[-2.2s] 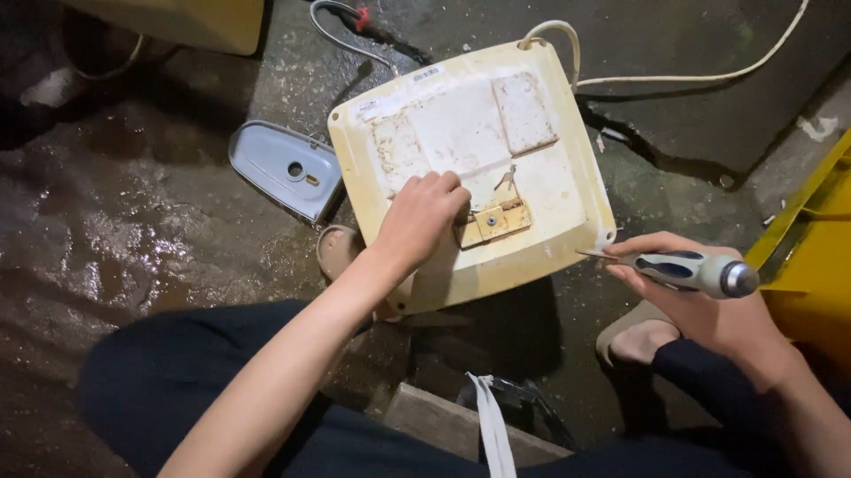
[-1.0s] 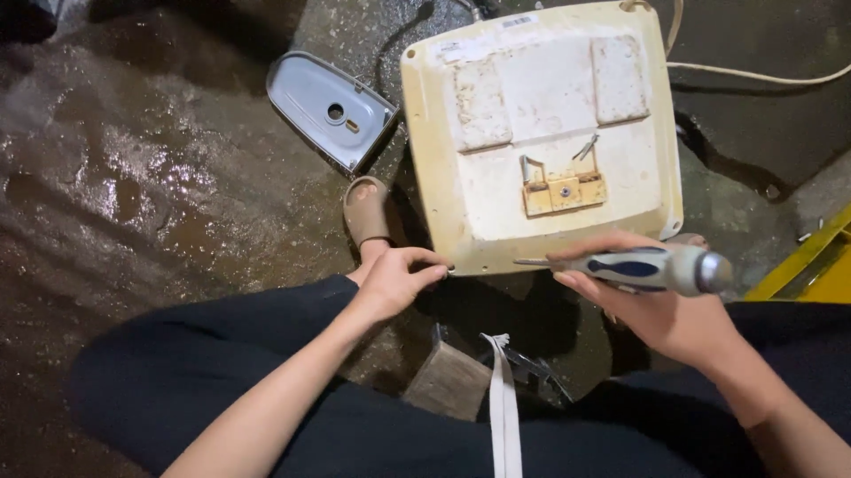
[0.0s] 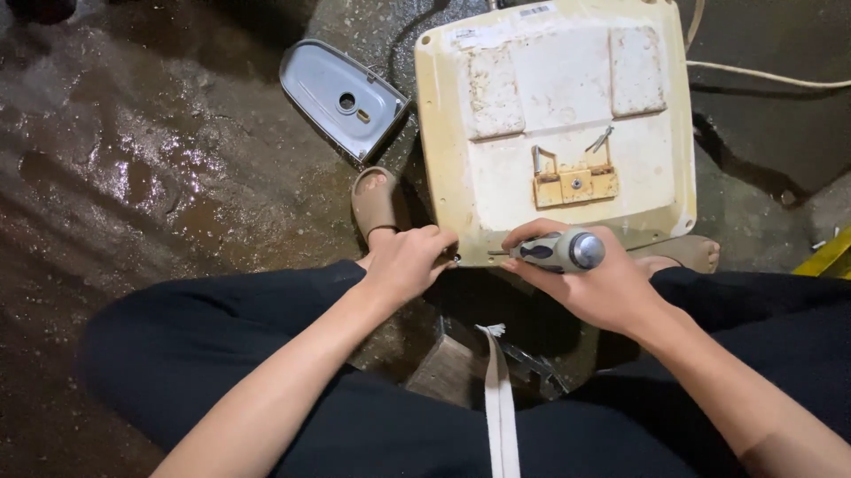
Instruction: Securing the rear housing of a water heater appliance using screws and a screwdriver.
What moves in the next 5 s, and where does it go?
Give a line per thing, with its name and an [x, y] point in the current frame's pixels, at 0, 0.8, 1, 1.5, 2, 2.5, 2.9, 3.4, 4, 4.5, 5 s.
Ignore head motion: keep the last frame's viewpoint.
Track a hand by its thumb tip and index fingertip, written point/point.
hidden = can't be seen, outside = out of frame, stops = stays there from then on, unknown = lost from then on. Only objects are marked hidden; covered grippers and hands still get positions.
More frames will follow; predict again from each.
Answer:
grey and navy screwdriver: [555, 251] [545, 251] [523, 246] [528, 219] [577, 232] [630, 235] [618, 234] [611, 235] stops
left hand: [446, 265]/[450, 242] [446, 255]/[446, 241] [462, 223]/[465, 209] [441, 254]/[440, 257] [437, 249]/[435, 245] [448, 259]/[441, 248] [448, 257]/[443, 246] [441, 256]/[444, 247] [440, 256]/[450, 242] [441, 252]/[449, 240] [449, 258]/[446, 252]
right hand: [518, 270]/[502, 249] [508, 272]/[496, 245] [488, 270]/[485, 243] [496, 243]/[494, 223] [542, 245]/[530, 218] [572, 246]/[571, 223] [563, 245]/[560, 221] [559, 247]/[557, 223] stops

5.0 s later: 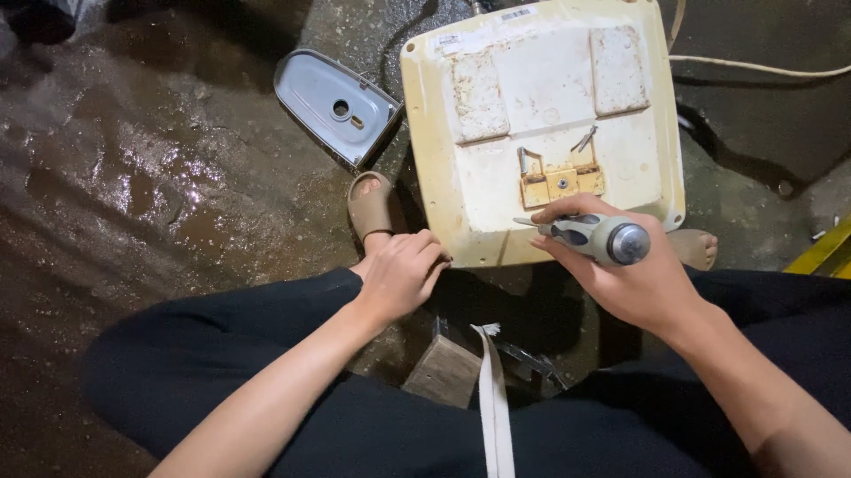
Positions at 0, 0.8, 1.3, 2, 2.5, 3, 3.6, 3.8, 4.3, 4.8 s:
grey and navy screwdriver: [592, 235] [560, 243] [477, 252] [459, 277] [457, 272] [447, 282] [445, 286] [452, 283] [449, 265] [453, 266]
left hand: [443, 262]/[440, 256] [445, 221]/[450, 206] [479, 243]/[478, 226] [425, 294]/[466, 286] [438, 285]/[476, 250] [426, 300]/[466, 268] [449, 315]/[457, 276] [438, 298]/[462, 270] [461, 310]/[469, 267] [459, 276]/[460, 262]
right hand: [545, 250]/[542, 226] [514, 265]/[507, 243] [473, 277]/[473, 273] [486, 288]/[454, 239] [472, 285]/[441, 235] [452, 294]/[436, 273] [458, 300]/[448, 262] [458, 301]/[431, 249] [468, 288]/[452, 245] [466, 286]/[448, 240]

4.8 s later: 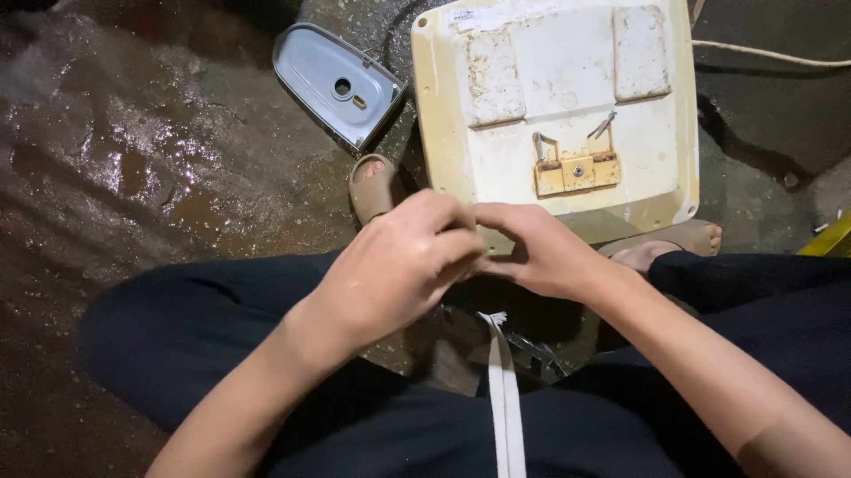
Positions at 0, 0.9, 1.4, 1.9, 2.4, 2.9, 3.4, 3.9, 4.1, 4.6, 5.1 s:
grey and navy screwdriver: [465, 252] [462, 276] [469, 263] [470, 265] [472, 262] [467, 249] hidden hidden hidden hidden hidden
left hand: [475, 262]/[476, 249] [435, 308]/[473, 284] [480, 288]/[458, 254] [478, 289]/[465, 250] [477, 307]/[496, 263] [472, 261]/[480, 232] [463, 296]/[493, 276] [454, 294]/[484, 262] [431, 312]/[489, 290] [461, 283]/[489, 254] [476, 316]/[497, 287]
right hand: [476, 273]/[458, 225] [504, 221]/[481, 192] [494, 286]/[459, 246] [485, 284]/[460, 252] [476, 291]/[459, 255] [469, 266]/[472, 240] [465, 296]/[453, 259] [467, 286]/[440, 251] [462, 296]/[459, 280] [467, 280]/[465, 247] [475, 276]/[472, 258]

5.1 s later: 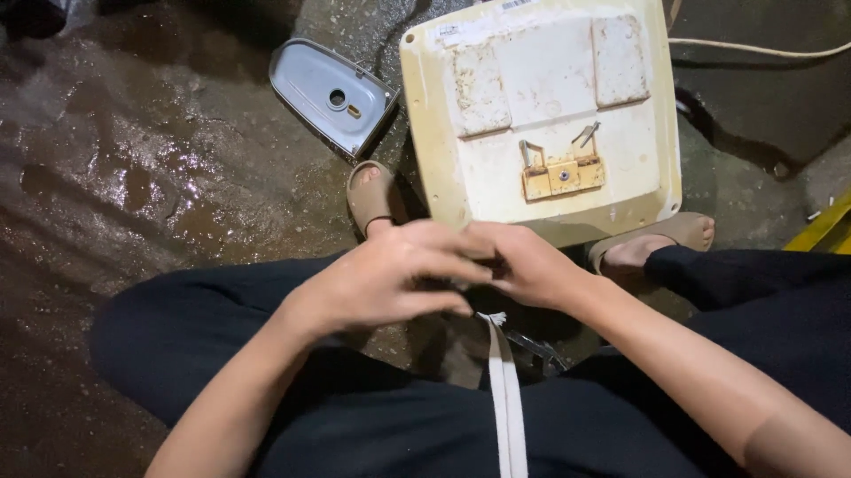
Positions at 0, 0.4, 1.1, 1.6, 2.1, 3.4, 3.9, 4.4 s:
grey and navy screwdriver: hidden [474, 244] [508, 243] [467, 255] [471, 256] [461, 250] [442, 249] [455, 262]
left hand: [467, 309]/[486, 281] [469, 249]/[479, 228] [397, 185]/[405, 167] [437, 223]/[444, 206] [478, 275]/[480, 249] [467, 282]/[477, 264] [457, 271]/[436, 251] [477, 282]/[465, 264]
right hand: [469, 274]/[465, 258] [472, 267]/[463, 232] [478, 261]/[480, 233] [461, 274]/[458, 242] [449, 267]/[463, 233] [488, 269]/[455, 230] [505, 252]/[453, 220] [487, 292]/[463, 265]

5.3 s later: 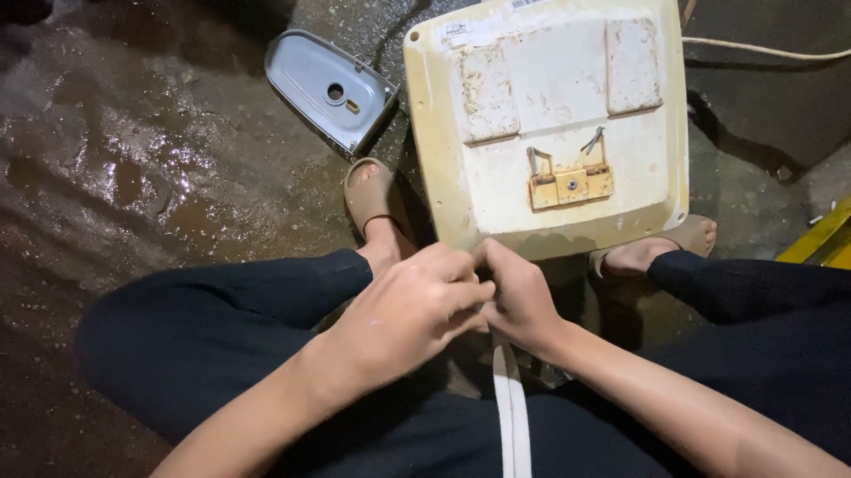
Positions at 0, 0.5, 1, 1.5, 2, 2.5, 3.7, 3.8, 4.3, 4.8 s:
grey and navy screwdriver: [474, 280] [481, 284] [481, 290] [480, 296] [592, 257] [550, 276] [474, 285] [467, 299] [467, 285] [467, 283]
left hand: [477, 317]/[484, 296] [497, 310]/[497, 272] [459, 320]/[496, 297] [454, 242]/[469, 213] [418, 204]/[423, 195] [412, 208]/[416, 197] [411, 207]/[419, 201] [412, 204]/[419, 198] [484, 314]/[465, 266] [466, 314]/[483, 292]
right hand: [464, 305]/[474, 276] [461, 312]/[458, 263] [462, 302]/[457, 274] [474, 305]/[457, 270] [534, 263]/[554, 236] [508, 291]/[517, 257] [486, 297]/[453, 260] [485, 299]/[450, 269] [456, 307]/[459, 263] [468, 307]/[450, 244]

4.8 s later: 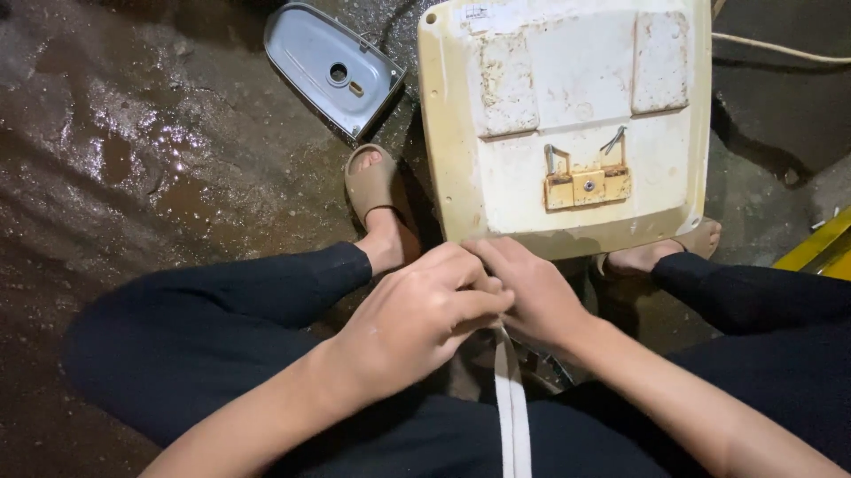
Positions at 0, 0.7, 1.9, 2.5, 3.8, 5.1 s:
grey and navy screwdriver: [485, 287] [486, 283] [746, 233] [810, 209] [726, 246] outside
left hand: [485, 323]/[506, 300] [496, 300]/[490, 279] [545, 166]/[542, 164] [546, 89]/[583, 87] [405, 15]/[412, 4] outside
right hand: [479, 306]/[464, 239] [481, 296]/[475, 261] [637, 261]/[663, 220] outside/[823, 151] [701, 245]/[655, 240] [447, 2]/outside

